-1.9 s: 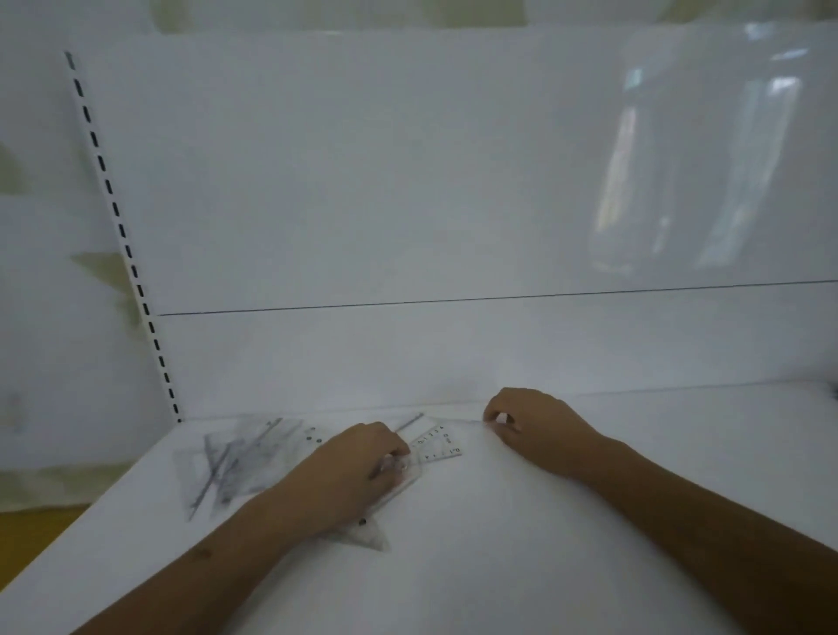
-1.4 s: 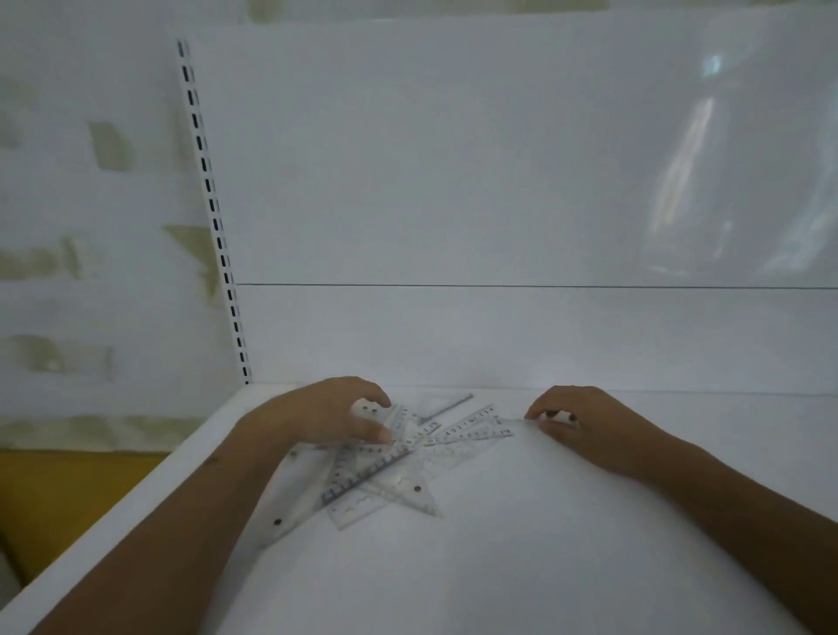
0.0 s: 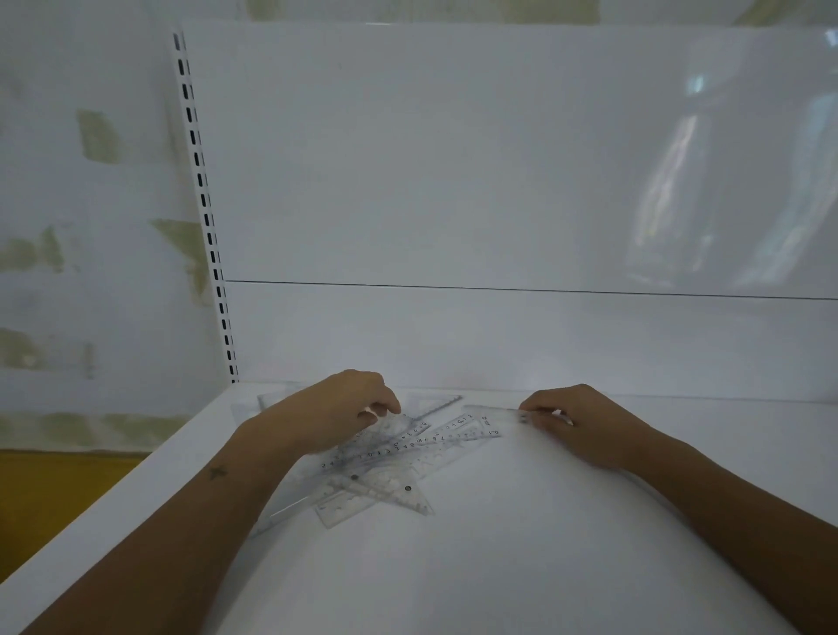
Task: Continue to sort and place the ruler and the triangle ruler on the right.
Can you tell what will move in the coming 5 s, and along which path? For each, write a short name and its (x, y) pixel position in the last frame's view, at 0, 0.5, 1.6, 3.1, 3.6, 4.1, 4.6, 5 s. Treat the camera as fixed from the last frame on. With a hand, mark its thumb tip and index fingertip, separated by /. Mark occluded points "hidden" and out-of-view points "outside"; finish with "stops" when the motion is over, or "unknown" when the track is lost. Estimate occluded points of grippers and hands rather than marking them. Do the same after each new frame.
clear stencil ruler: (508, 414) (513, 411) outside outside outside outside hidden hidden
clear triangle ruler: (376, 416) (394, 398) outside outside outside outside hidden hidden
left hand: (375, 409)/(399, 411) (386, 372)/(406, 393) outside outside outside outside outside (533, 616)/(519, 562)
right hand: (533, 412)/(517, 418) (566, 417)/(527, 403) outside outside outside outside outside (688, 534)/(629, 489)

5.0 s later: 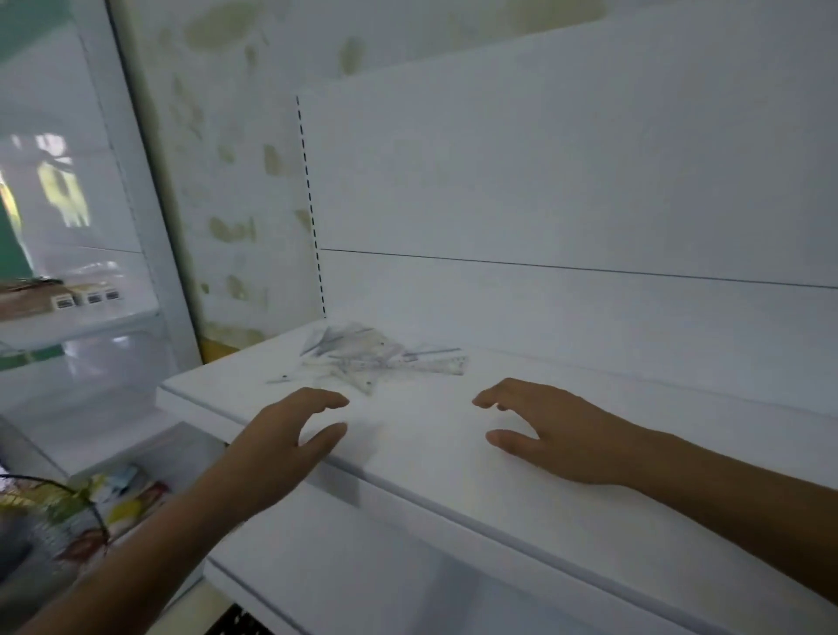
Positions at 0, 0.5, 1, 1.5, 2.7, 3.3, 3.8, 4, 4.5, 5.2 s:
long clear triangle ruler: hidden hidden hidden (361, 356) (355, 345) (378, 344) (622, 451) (828, 546) outside outside
small triangle ruler with bold numbers: hidden hidden hidden (401, 363) (409, 361) (470, 354) outside outside hidden outside
clear set square with black dot: hidden (357, 385) (379, 372) (382, 383) (405, 404) (405, 404) hidden hidden hidden hidden
left hand: (347, 424)/(353, 400) (325, 330)/(331, 318) (374, 346)/(373, 348) (348, 358)/(367, 343) (346, 323)/(355, 335) (366, 348)/(364, 343) (619, 481)/(637, 418) (834, 589)/outside outside outside
right hand: (486, 430)/(471, 399) (373, 371)/(376, 335) (392, 358)/(386, 346) (420, 360)/(406, 357) (422, 341)/(412, 342) (470, 362)/(475, 365) outside outside unknown

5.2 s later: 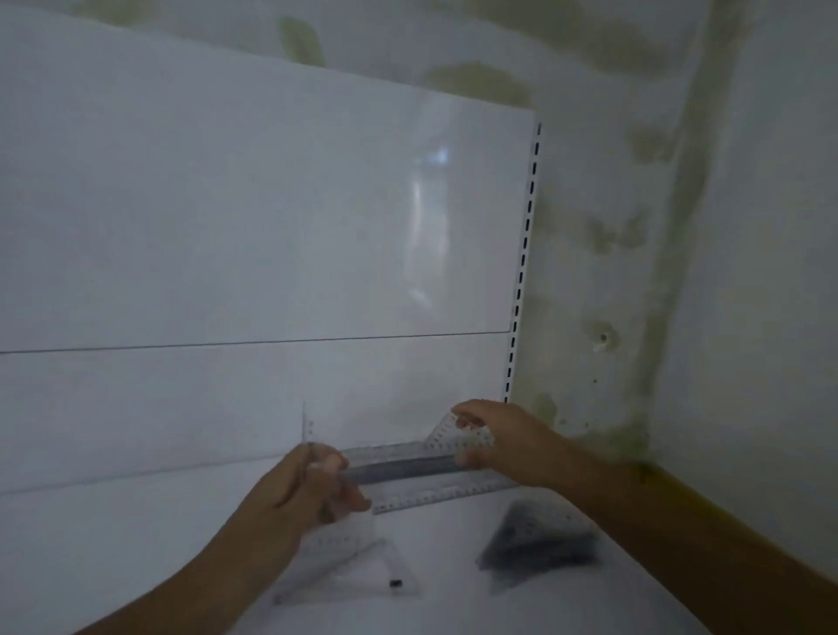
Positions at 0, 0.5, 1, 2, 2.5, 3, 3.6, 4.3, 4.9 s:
long clear triangle ruler: (314, 471) (330, 510) (370, 577) (395, 559) (384, 557) (401, 587) (397, 583) hidden hidden
small triangle ruler with bold numbers: (454, 435) (432, 441) (430, 445) (434, 446) (437, 436) (529, 523) (529, 524) hidden hidden
left hand: (346, 462)/(345, 474) (322, 494)/(300, 436) (364, 485)/(385, 444) (349, 552)/(358, 556) (341, 606)/(365, 532) (348, 607)/(375, 544) (342, 599)/(358, 568) unknown
right hand: (454, 457)/(451, 408) (431, 462)/(425, 429) (430, 464)/(421, 436) (438, 457)/(441, 454) (444, 446)/(436, 411) (544, 531)/(523, 484) (512, 531)/(498, 490) outside outside

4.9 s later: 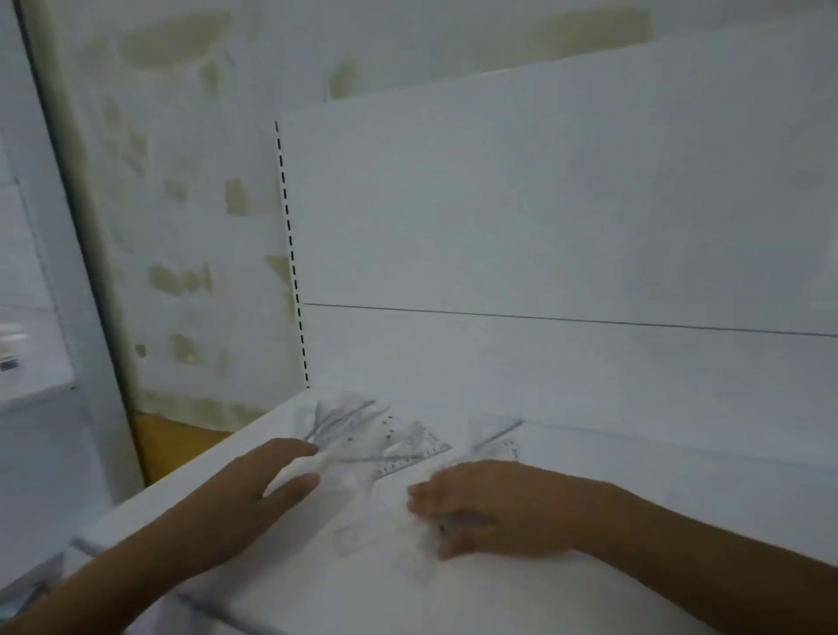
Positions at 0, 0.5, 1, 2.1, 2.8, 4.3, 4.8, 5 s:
clear triangle ruler with black dot: hidden hidden hidden (358, 427) (365, 403) outside outside outside
clear stencil ruler: hidden hidden hidden hidden (443, 411) hidden outside outside
right hand: (442, 549)/(408, 495) (425, 584)/(398, 610) (442, 457)/(418, 449) (476, 448)/(451, 434) (485, 433)/(465, 410) unknown

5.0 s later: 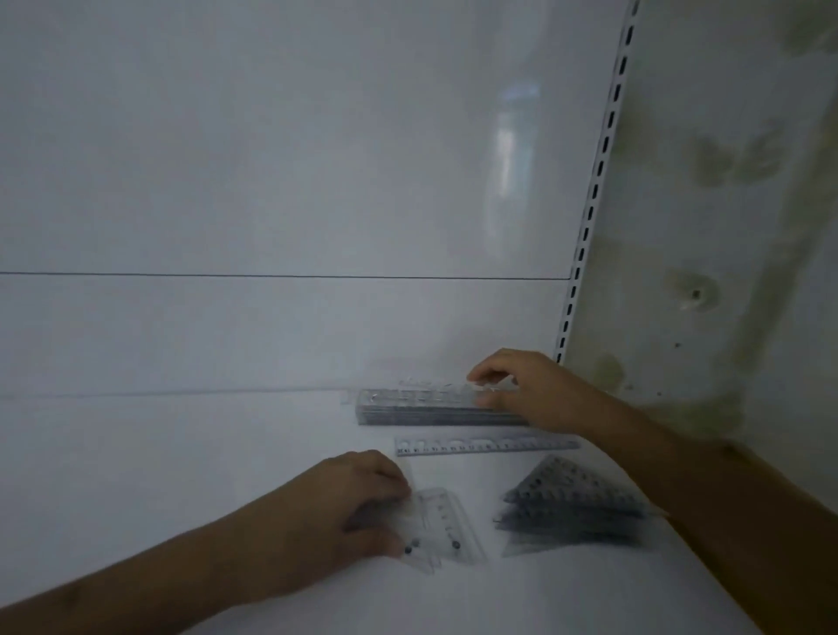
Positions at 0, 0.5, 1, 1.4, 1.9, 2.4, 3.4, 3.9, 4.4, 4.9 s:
clear triangle ruler with black dot: (399, 521) (404, 533) (417, 532) (397, 534) hidden hidden hidden hidden hidden hidden
left hand: (417, 551)/(422, 492) (425, 561)/(415, 487) (419, 543)/(414, 502) (307, 547)/(328, 484) unknown
right hand: (475, 400)/(468, 378) (458, 410)/(445, 384) (458, 415)/(446, 384) (389, 378)/(379, 349) outside outside outside outside outside outside

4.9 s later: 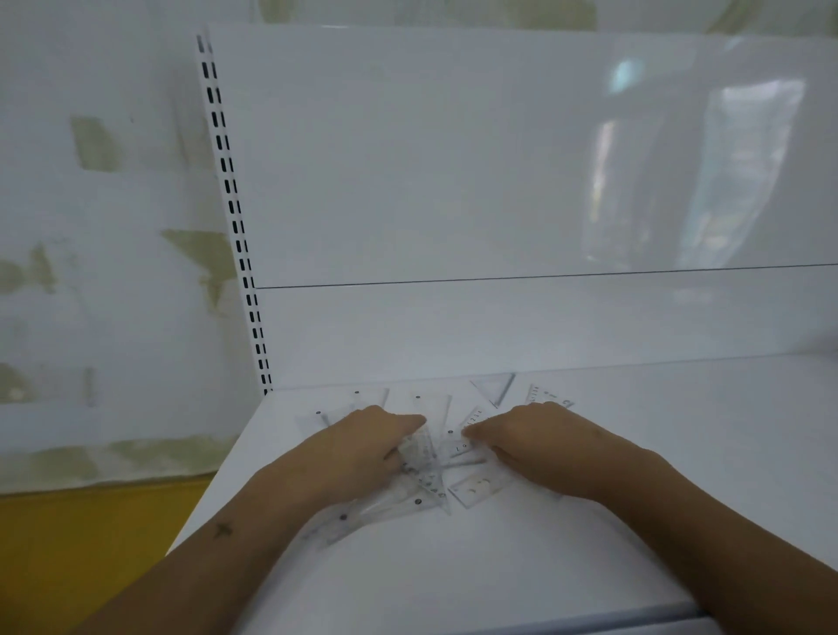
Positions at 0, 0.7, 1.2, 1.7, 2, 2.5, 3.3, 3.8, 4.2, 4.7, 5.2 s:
clear triangle ruler with black dot: (416, 445) (512, 410) outside outside outside outside outside outside outside outside hidden
clear numbered triangle ruler: (465, 435) (686, 406) outside outside outside outside outside outside outside outside hidden
left hand: (392, 439)/(410, 441) (529, 435)/(521, 376) outside outside outside outside outside outside outside outside outside/(755, 439)
right hand: (492, 431)/(458, 425) (715, 430)/(671, 385) outside outside outside outside outside outside outside outside outside

